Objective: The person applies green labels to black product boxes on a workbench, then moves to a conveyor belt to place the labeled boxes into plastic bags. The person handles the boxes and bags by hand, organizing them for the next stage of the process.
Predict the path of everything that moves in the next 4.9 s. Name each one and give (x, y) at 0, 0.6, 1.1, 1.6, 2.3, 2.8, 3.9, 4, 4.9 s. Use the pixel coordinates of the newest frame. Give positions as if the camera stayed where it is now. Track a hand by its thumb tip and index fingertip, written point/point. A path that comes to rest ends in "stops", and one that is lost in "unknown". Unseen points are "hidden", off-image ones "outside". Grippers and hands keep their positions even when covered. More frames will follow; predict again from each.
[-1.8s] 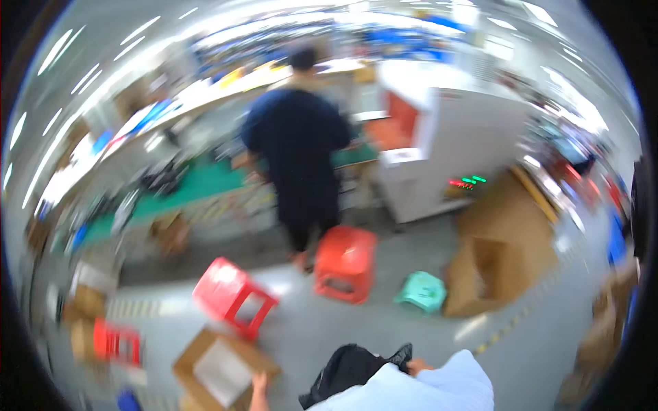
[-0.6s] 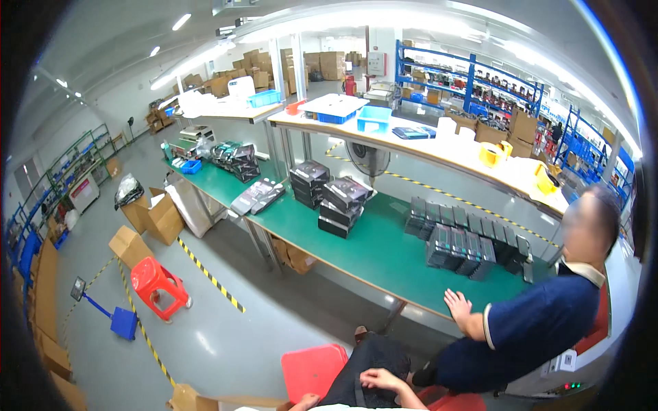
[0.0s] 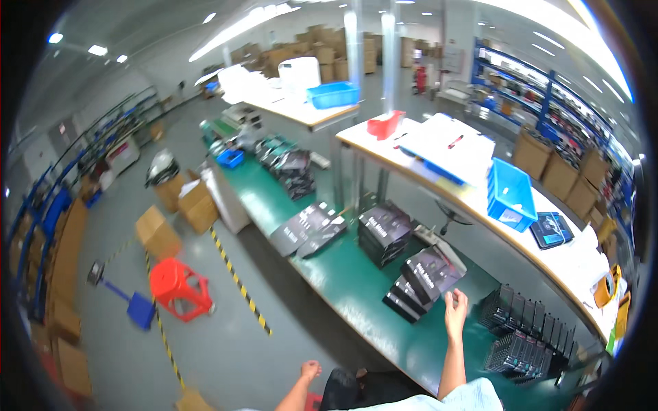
stack of flat black box blanks: (308, 229) (308, 229) (308, 229) (312, 239) (275, 236) (297, 235) (300, 221) stops
black Kara Manda box with open white flap: (432, 269) (432, 269) (432, 269) (432, 269) (432, 269) (432, 269) (443, 289) (440, 292) (390, 279)
stack of open black Kara Manda boxes: (409, 298) (409, 298) (409, 298) (409, 298) (409, 298) (409, 298) (412, 304) (410, 308) (362, 300)
left hand: (318, 363)/(318, 363) (288, 316)/(288, 316) (251, 283)/(248, 277) (298, 243)/(287, 237) (259, 220)/(269, 219) (312, 228)/(319, 232) (419, 276)/(405, 273) (419, 278)/(420, 278) (354, 288)/(360, 279)
right hand: (449, 295)/(454, 292) (360, 189)/(363, 183) (371, 131)/(388, 122) (327, 250)/(339, 261) (264, 271)/(266, 276) (308, 308)/(317, 314) (445, 318)/(436, 311) (444, 325)/(435, 320) (394, 308)/(398, 310)

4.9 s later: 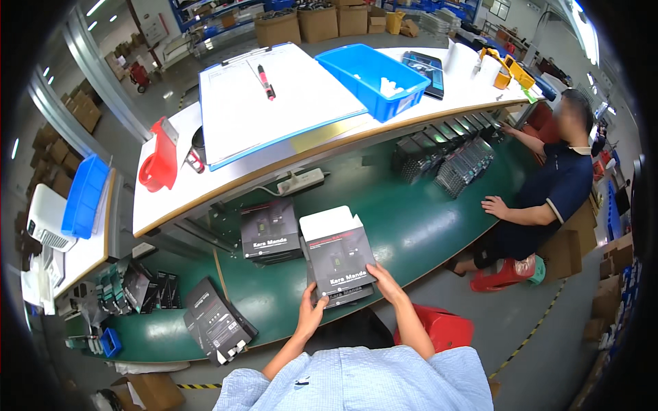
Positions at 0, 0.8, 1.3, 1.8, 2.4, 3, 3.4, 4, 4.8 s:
sheet of green labels: hidden hidden (144, 160) (342, 261) (387, 249) (381, 287) (362, 289) (365, 301) (365, 299)
left hand: (327, 298)/(314, 284) (180, 158)/(177, 149) (134, 183)/(134, 187) (320, 275)/(322, 266) (380, 277)/(369, 257) (364, 284)/(367, 263) (352, 283)/(348, 272) (353, 288)/(353, 278) (352, 291)/(351, 283)
right hand: (368, 265)/(364, 258) (360, 239)/(370, 224) (366, 255)/(378, 243) (357, 261)/(351, 257) (400, 246)/(392, 244) (380, 286)/(370, 272) (365, 271)/(358, 272) (362, 283)/(355, 285) (360, 287)/(357, 287)

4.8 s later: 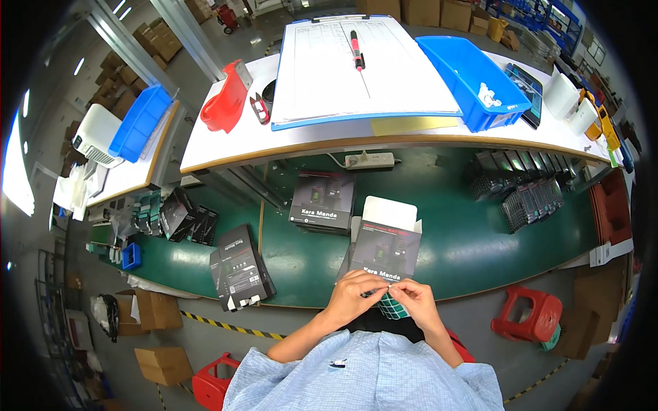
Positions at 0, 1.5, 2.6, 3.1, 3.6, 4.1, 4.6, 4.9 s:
left hand: (383, 292)/(385, 284) (389, 295)/(394, 283) (396, 293)/(397, 289) (401, 280)/(400, 278) stops
right hand: (392, 291)/(388, 289) (401, 293)/(394, 289) (406, 302)/(403, 298) (393, 301)/(393, 299) stops

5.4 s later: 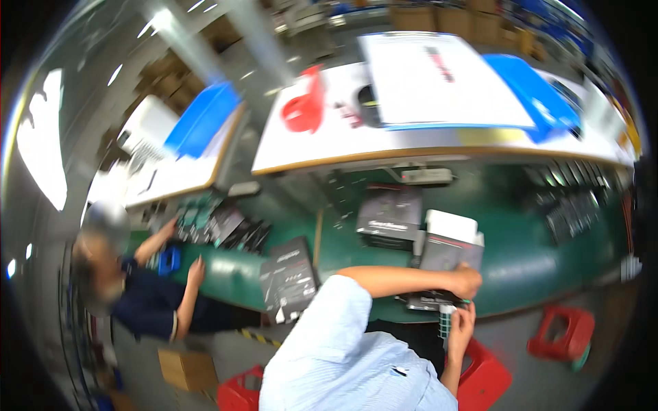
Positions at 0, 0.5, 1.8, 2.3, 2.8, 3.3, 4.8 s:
black Kara Manda box with open white flap: (450, 259) (450, 259) (448, 255) (522, 249) stops
stack of open black Kara Manda boxes: (428, 299) (428, 299) (428, 299) (428, 299) (429, 276) (447, 268) (447, 268)
sheet of green labels: (447, 322) (451, 320) (469, 307) (534, 299) (453, 313) (465, 309) (456, 330)
left hand: (468, 293)/(465, 293) (469, 292)/(469, 292) (436, 282)/(413, 267) (493, 306)/(493, 286) (400, 292)/(395, 289) (433, 297)/(424, 282) (458, 320)/(459, 311)
right hand: (455, 314)/(455, 313) (460, 311)/(459, 311) (471, 285)/(469, 288) (539, 279)/(537, 288) (455, 293)/(451, 292) (468, 286)/(466, 289) (465, 319)/(462, 315)

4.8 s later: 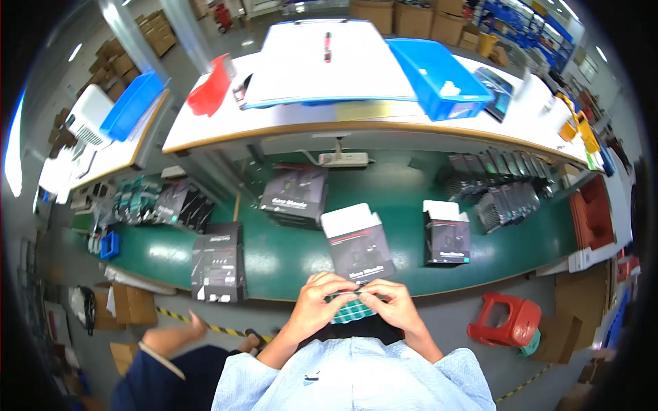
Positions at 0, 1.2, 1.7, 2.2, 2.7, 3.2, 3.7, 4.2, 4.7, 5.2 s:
sheet of green labels: (352, 307) (369, 301) (372, 303) (376, 305) (434, 316) (472, 280) (503, 261) (520, 261) (529, 251) (514, 260)
small plastic-wrapped black box: hidden hidden hidden hidden (527, 198) (527, 198) (530, 206) (535, 234) (528, 230) (509, 236)
left hand: (352, 298)/(353, 288) (367, 290)/(367, 285) (371, 291)/(371, 286) (374, 296)/(376, 293) (439, 313)/(438, 274) (475, 279)/(470, 243) (504, 257)/(498, 231) (520, 254)/(514, 233) (532, 240)/(520, 222) (516, 245)/(499, 230)
right hand: (362, 298)/(360, 293) (376, 290)/(372, 284) (379, 290)/(375, 286) (386, 291)/(380, 286) (447, 312)/(441, 308) (516, 249)/(518, 246) (537, 215)/(537, 214) (540, 247)/(537, 246) (535, 242)/(530, 240) (522, 208)/(521, 205)

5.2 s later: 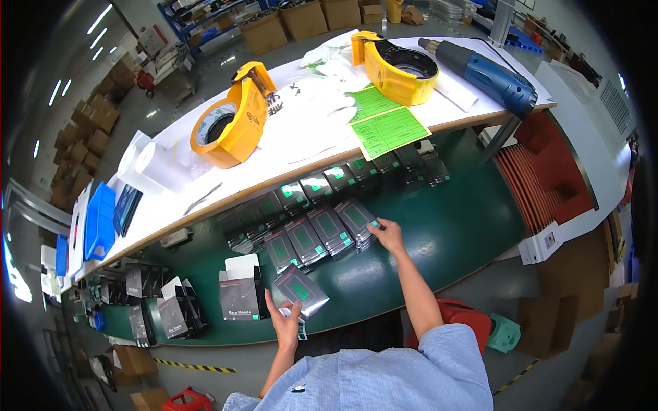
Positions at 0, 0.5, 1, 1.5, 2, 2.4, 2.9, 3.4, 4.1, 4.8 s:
sheet of green labels: (298, 324) (297, 313) (292, 314) (287, 315) (290, 317) (294, 317) (294, 318) (297, 319) (281, 316) (264, 312)
small plastic-wrapped black box: (301, 290) (305, 281) (308, 277) (295, 283) (301, 283) (304, 284) (305, 286) (312, 284) (318, 290) (294, 313)
small plastic-wrapped black box: (357, 218) (368, 212) (378, 205) (389, 197) (359, 216) (357, 216) (389, 202) (359, 220) (346, 223) (346, 223)
left hand: (299, 305)/(268, 292) (301, 295)/(271, 277) (303, 290)/(275, 266) (292, 297)/(260, 278) (295, 297)/(263, 277) (300, 299)/(267, 279) (299, 301)/(267, 281) (303, 300)/(274, 276) (288, 297)/(253, 268) (281, 307)/(244, 276)
right hand: (368, 227)/(378, 219) (379, 224)/(382, 224) (352, 239)/(366, 228) (392, 216)/(394, 215) (369, 227)/(380, 218) (369, 228)/(378, 217) (405, 215)/(407, 208) (368, 232)/(374, 220) (336, 307)/(338, 289) (317, 317)/(313, 308)

